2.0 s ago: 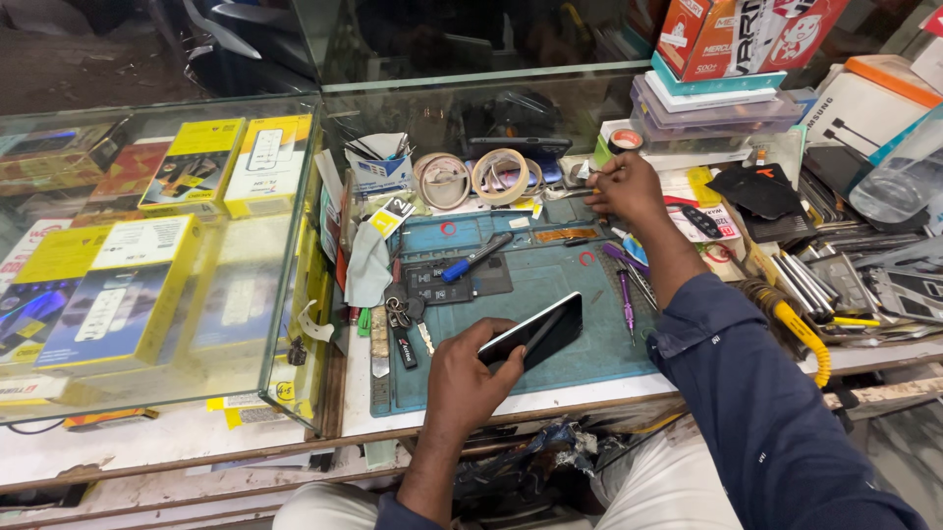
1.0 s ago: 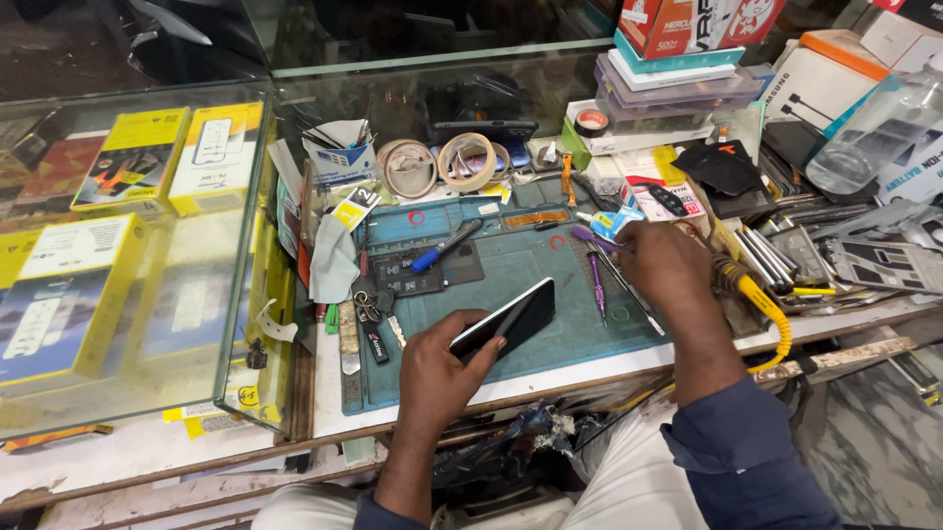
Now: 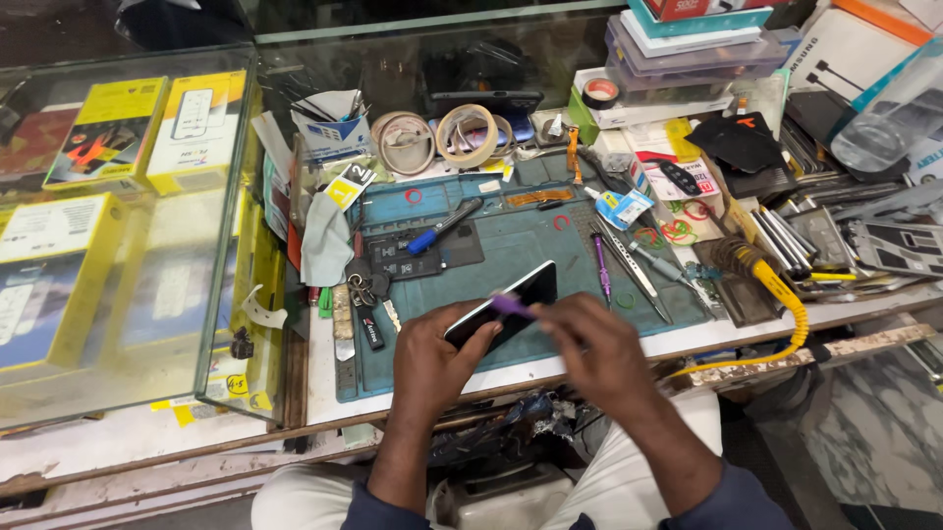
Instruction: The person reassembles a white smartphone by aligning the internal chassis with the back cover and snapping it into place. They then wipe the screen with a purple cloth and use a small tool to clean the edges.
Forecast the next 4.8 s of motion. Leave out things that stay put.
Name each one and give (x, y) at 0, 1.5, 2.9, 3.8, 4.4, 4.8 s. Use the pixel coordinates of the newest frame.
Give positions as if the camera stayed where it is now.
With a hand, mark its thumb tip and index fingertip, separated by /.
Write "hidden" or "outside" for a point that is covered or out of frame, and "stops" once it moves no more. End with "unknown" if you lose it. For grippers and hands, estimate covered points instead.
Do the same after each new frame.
white smartphone: (505, 306) (514, 304) (492, 295) (535, 284) (526, 286) (526, 284)
purple cleaning brush: (528, 312) (503, 328) (591, 302) (611, 255) (566, 288) (591, 263)
left hand: (496, 326)/(488, 306) (495, 327)/(487, 311) (483, 297)/(469, 279) (546, 287)/(547, 244) (536, 286)/(534, 245) (537, 288)/(536, 252)
right hand: (550, 321)/(539, 305) (531, 342)/(522, 323) (600, 315)/(594, 299) (612, 276)/(608, 255) (584, 300)/(578, 280) (593, 283)/(586, 265)

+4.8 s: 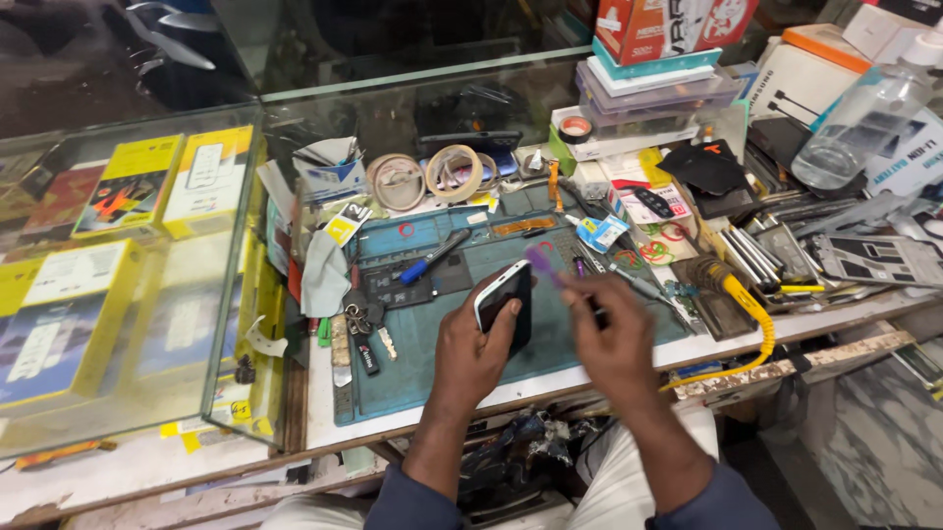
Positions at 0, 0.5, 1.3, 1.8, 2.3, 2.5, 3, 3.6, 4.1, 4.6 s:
white smartphone: (505, 303) (508, 306) (505, 307) (508, 311) (503, 306) (509, 308) (508, 311) (525, 320) (500, 331) (507, 321)
purple cleaning brush: (561, 280) (522, 311) (555, 281) (543, 297) (554, 282) (526, 311) (577, 285) (594, 301) (567, 305) (476, 342)
left hand: (515, 306)/(513, 273) (514, 309)/(511, 276) (514, 308)/(508, 282) (517, 313)/(511, 285) (510, 306)/(503, 279) (513, 310)/(509, 280) (515, 309)/(509, 284) (512, 353)/(507, 334) (485, 342)/(478, 328) (479, 349)/(478, 337)
right hand: (565, 299)/(557, 282) (549, 315)/(539, 295) (566, 304)/(561, 284) (557, 312)/(551, 294) (563, 302)/(559, 286) (547, 315)/(543, 297) (581, 297)/(576, 283) (561, 306)/(560, 277) (554, 319)/(571, 271) (502, 357)/(484, 331)

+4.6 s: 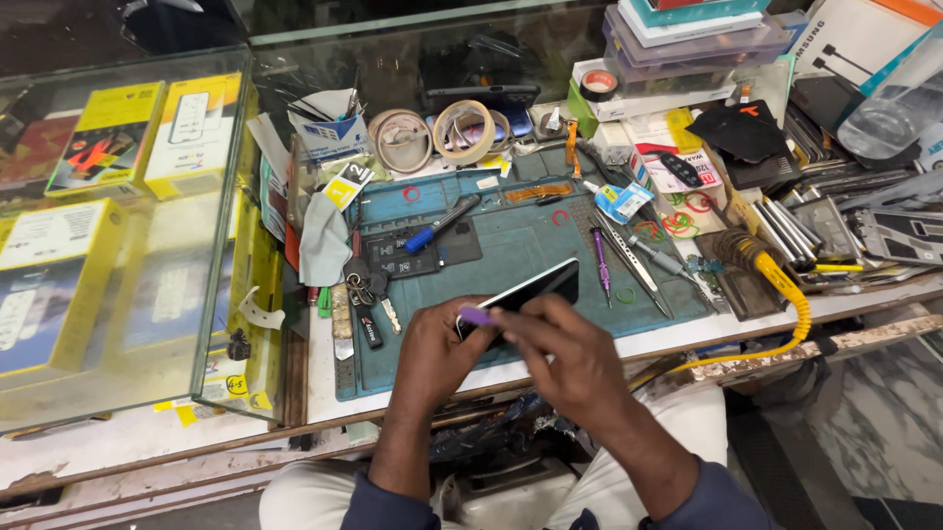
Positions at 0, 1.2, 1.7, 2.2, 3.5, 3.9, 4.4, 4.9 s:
purple cleaning brush: (491, 321) (526, 301) (496, 320) (488, 325) (589, 269) stops
right hand: (519, 339)/(501, 311) (542, 315)/(534, 292) (518, 337)/(507, 313) (506, 341)/(497, 321) (656, 232)/(662, 226) (661, 221)/(676, 220) (704, 202)/(715, 192) (696, 223)/(701, 208)

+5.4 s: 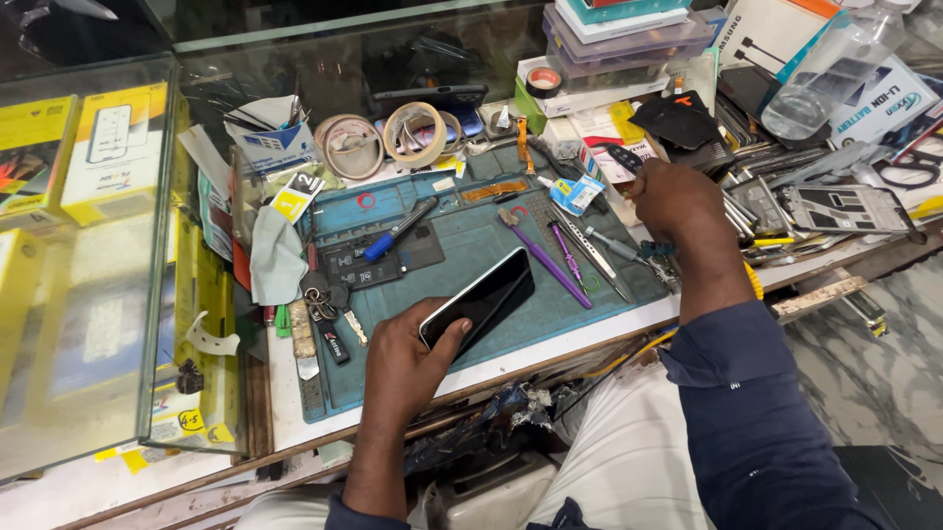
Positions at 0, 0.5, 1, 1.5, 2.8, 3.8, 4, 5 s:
white smartphone: (480, 300) (480, 302) (483, 301) (483, 300) (480, 303) (481, 310) (443, 302) (442, 289)
purple cleaning brush: (548, 261) (548, 261) (542, 255) (556, 260) (493, 314) (555, 268) (560, 272) (436, 295)
left hand: (465, 324)/(457, 311) (467, 323)/(459, 310) (468, 322)/(458, 308) (469, 324)/(459, 307) (468, 326)/(457, 309) (467, 332)/(444, 309) (436, 293)/(428, 281) (440, 289)/(424, 262)
right hand: (646, 209)/(641, 196) (629, 187)/(624, 179) (544, 274)/(557, 259) (583, 277)/(571, 256) (537, 343)/(501, 308) (572, 292)/(566, 266) (567, 300)/(567, 268) (477, 318)/(450, 280)

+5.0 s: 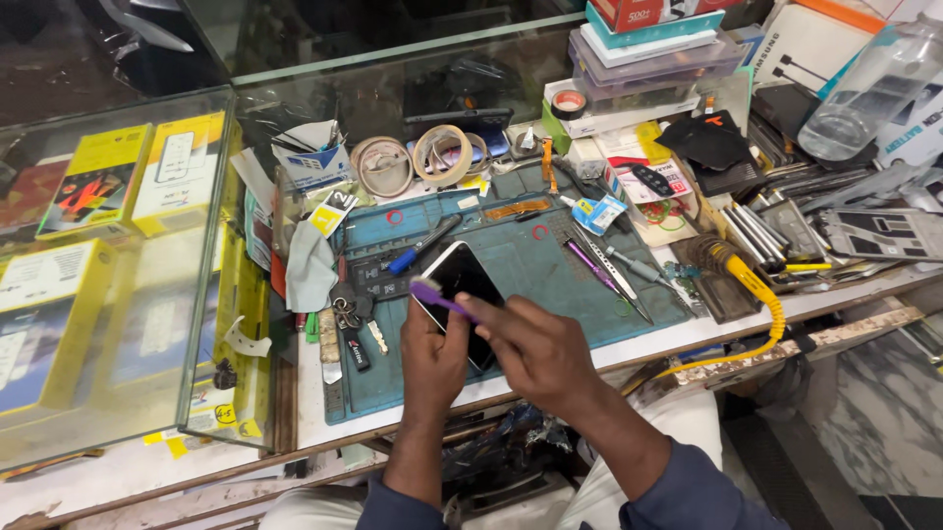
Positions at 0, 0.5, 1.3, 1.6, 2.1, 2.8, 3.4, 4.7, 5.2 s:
purple cleaning brush: (454, 306) (486, 269) (460, 290) (470, 290) (487, 282) (433, 305) (439, 300) (448, 304) (476, 263)
right hand: (494, 331)/(468, 293) (509, 291)/(495, 255) (489, 312)/(469, 278) (492, 315)/(481, 280) (505, 310)/(497, 271) (476, 328)/(451, 289) (478, 316)/(453, 276) (481, 323)/(453, 288) (499, 290)/(481, 252)

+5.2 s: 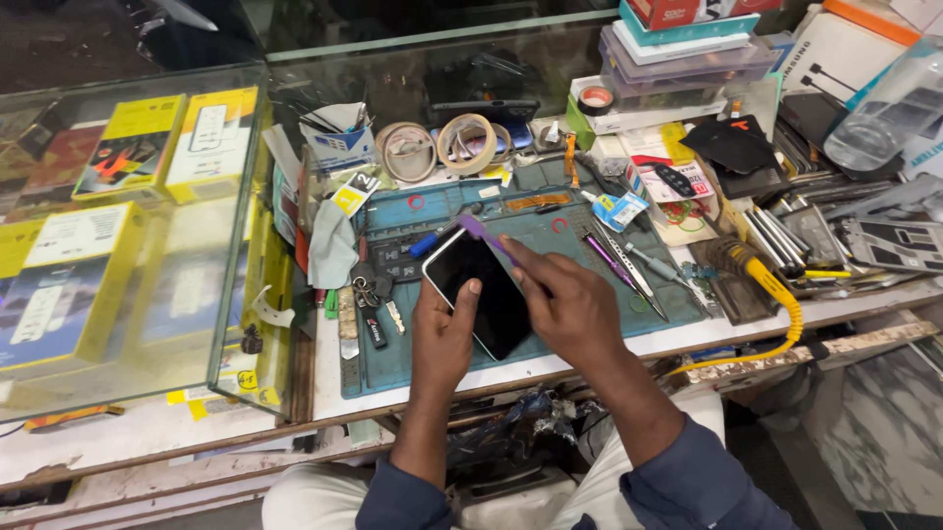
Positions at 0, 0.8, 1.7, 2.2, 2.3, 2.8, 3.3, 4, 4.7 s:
white smartphone: (479, 291) (506, 280) (514, 300) (509, 299) (514, 298) (512, 300) (506, 301) (480, 305) (504, 300)
purple cleaning brush: (497, 249) (577, 255) (499, 312) (492, 319) (506, 304) (561, 272) (578, 292) stops
left hand: (474, 285)/(465, 257) (511, 311)/(486, 269) (496, 318)/(489, 306) (499, 313)/(493, 288) (497, 325)/(483, 307) (500, 317)/(488, 294) stops
right hand: (517, 277)/(502, 239) (580, 278)/(580, 246) (527, 340)/(508, 303) (525, 341)/(505, 308) (531, 327)/(513, 295) (574, 281)/(569, 256) (530, 219)/(537, 212) (413, 207)/(417, 201) (606, 202)/(612, 191)

